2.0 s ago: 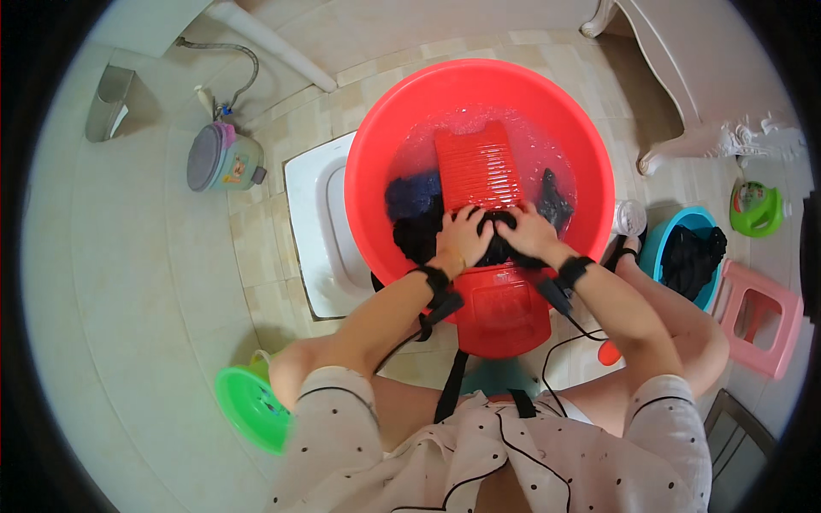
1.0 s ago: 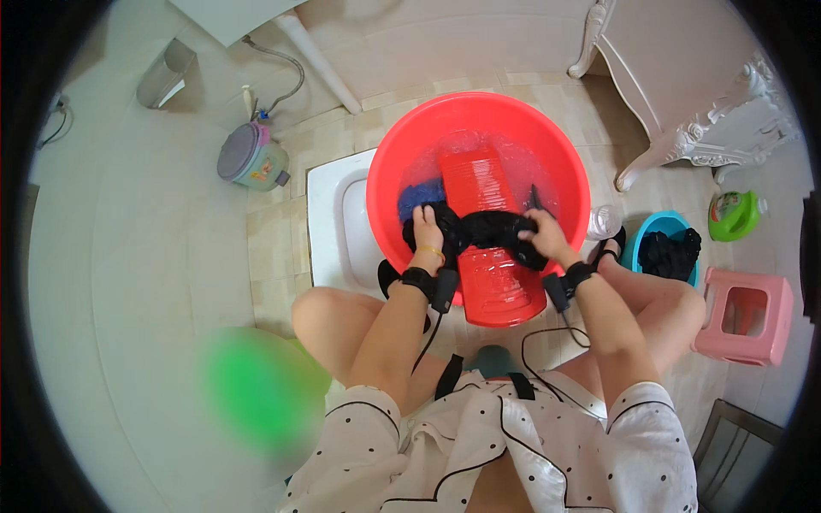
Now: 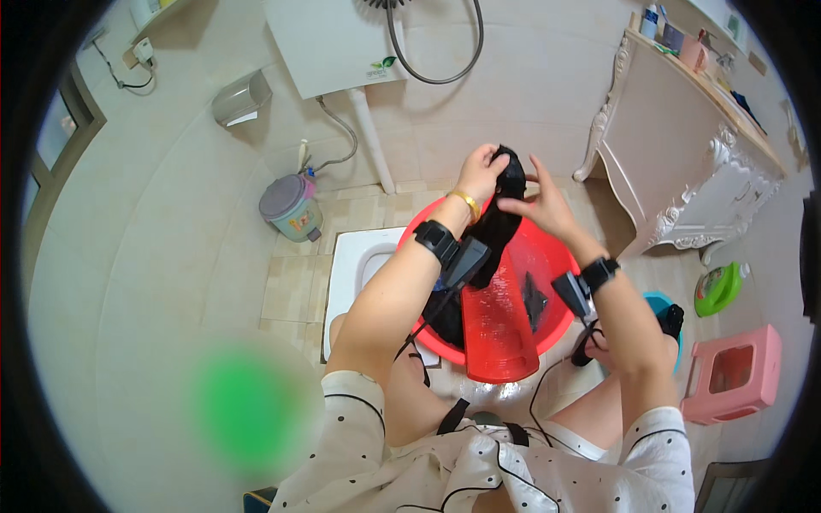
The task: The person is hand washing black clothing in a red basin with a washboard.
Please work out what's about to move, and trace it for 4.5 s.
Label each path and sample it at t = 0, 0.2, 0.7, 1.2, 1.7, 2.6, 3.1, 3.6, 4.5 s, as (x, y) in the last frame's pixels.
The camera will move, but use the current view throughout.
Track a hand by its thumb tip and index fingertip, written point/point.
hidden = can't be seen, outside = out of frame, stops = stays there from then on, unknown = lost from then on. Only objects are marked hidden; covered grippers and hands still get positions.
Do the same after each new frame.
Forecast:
black garment: (499, 212) (511, 192) (498, 270) (494, 277) (495, 281) (492, 306) (500, 315) (509, 284) (511, 314)
left hand: (506, 154)/(507, 151) (524, 125)/(522, 120) (522, 310)/(527, 306) (490, 306)/(507, 306) (485, 299)/(503, 301) (505, 299)/(533, 302) (508, 312)/(517, 315) (519, 320)/(510, 292) (511, 323)/(515, 302)
right hand: (505, 202)/(535, 156) (518, 153)/(525, 137) (514, 321)/(523, 283) (482, 316)/(485, 323) (488, 324)/(502, 303) (515, 322)/(528, 302) (498, 321)/(509, 309) (535, 281)/(538, 283) (521, 334)/(518, 306)

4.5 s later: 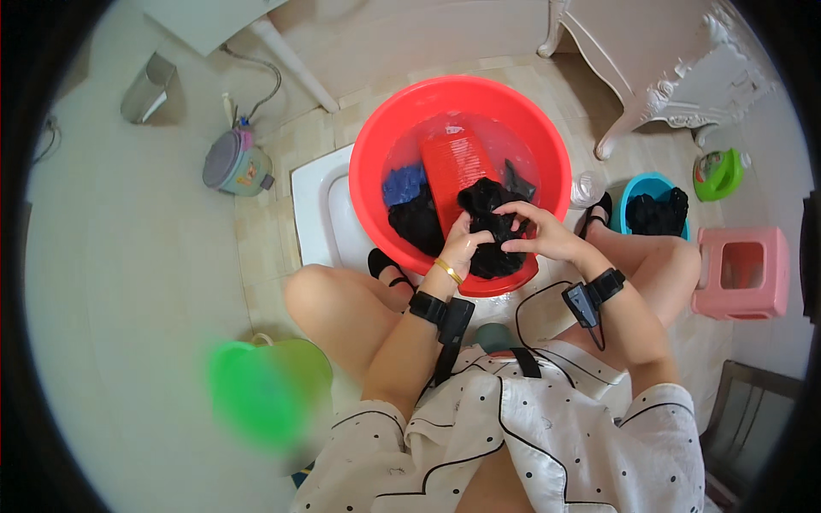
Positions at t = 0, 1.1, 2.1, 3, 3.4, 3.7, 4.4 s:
black garment: (491, 226) (485, 221) (488, 213) (466, 217) (486, 144) (478, 50) (456, 188)
left hand: (494, 236)/(495, 209) (462, 235)/(460, 249) (463, 191)/(478, 191) (407, 189)/(416, 172) (418, 95)/(431, 102) (414, 7)/(415, 14) (495, 222)/(485, 241)
right hand: (507, 249)/(498, 215) (514, 253)/(515, 248) (525, 228)/(515, 215) (528, 214)/(524, 188) (546, 81)/(545, 62) (568, 11)/outside (480, 253)/(491, 194)

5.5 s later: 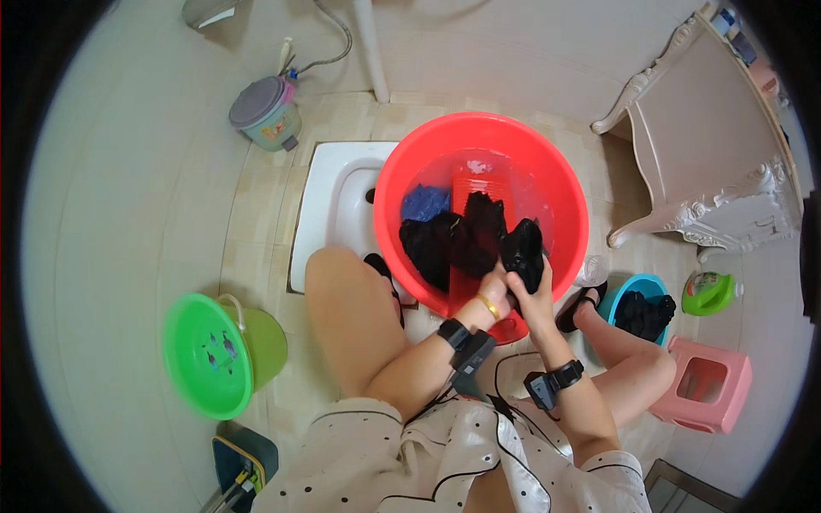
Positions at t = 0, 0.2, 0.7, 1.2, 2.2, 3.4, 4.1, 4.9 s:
black garment: (495, 240) (494, 244) (498, 257) (494, 254) (499, 245) (481, 244) (464, 242) (467, 246)
left hand: (505, 254)/(521, 251) (503, 257)/(527, 263) (511, 264)/(524, 265) (514, 257)/(516, 250) (495, 239)/(506, 232) (492, 283)/(510, 269) (497, 246)/(508, 260) (494, 234)/(513, 254)
right hand: (510, 275)/(537, 255) (525, 265)/(535, 259) (533, 259)/(548, 253) (507, 294)/(522, 270) (519, 255)/(530, 245) (515, 266)/(517, 262) (496, 271)/(498, 268) (490, 284)/(498, 278)

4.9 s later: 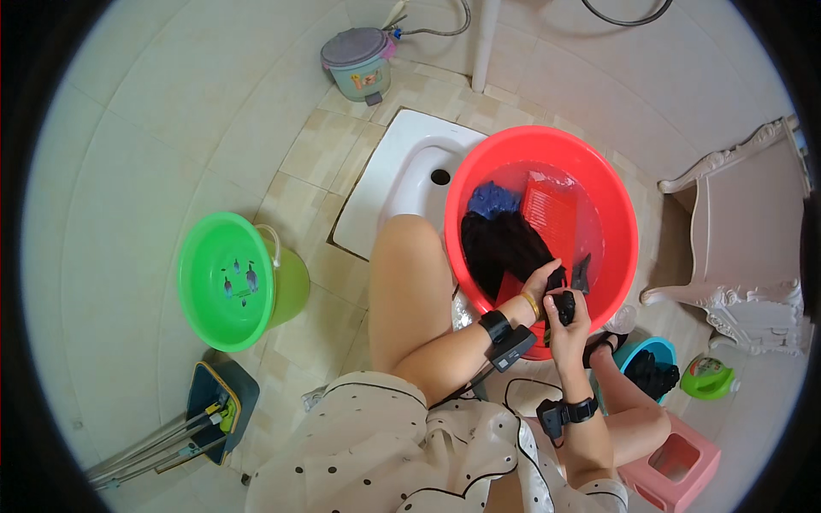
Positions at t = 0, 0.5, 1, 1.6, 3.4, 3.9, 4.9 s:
black garment: (534, 256) (533, 267) (546, 281) (552, 277) (556, 295) (556, 270) (620, 264)
left hand: (558, 253)/(569, 278) (549, 255)/(567, 273) (564, 262)/(570, 280) (554, 264)/(580, 282) (539, 265)/(555, 276) (555, 254)/(554, 241) (611, 252)/(608, 230)
right hand: (548, 299)/(556, 297) (575, 280)/(578, 278) (546, 305)/(565, 297) (560, 288)/(596, 281) (543, 310)/(564, 300) (574, 271)/(584, 268) (632, 281)/(654, 249)

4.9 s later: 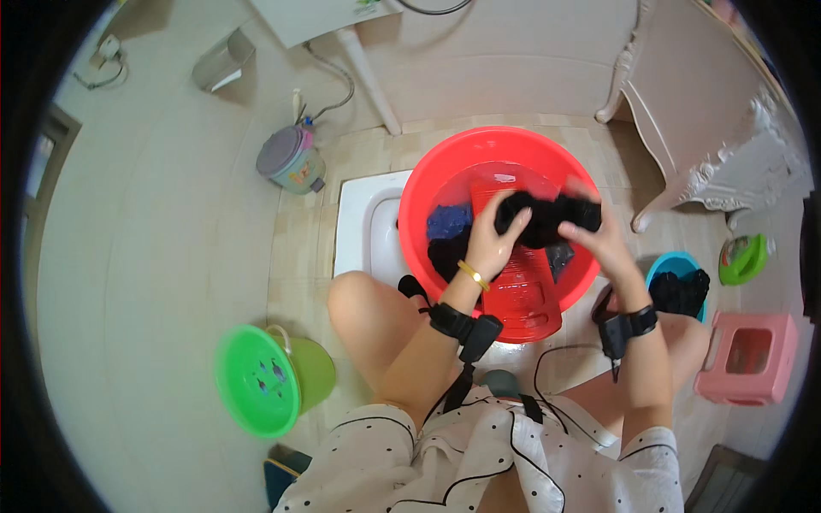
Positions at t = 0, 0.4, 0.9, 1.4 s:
black garment: (545, 218) (519, 260) (512, 255) (529, 250)
left hand: (529, 213)/(520, 196) (502, 242)/(508, 242) (497, 247)/(508, 254) (488, 259)/(499, 284)
right hand: (562, 226)/(572, 184) (531, 256)/(533, 252) (513, 243)/(522, 250) (541, 253)/(549, 237)

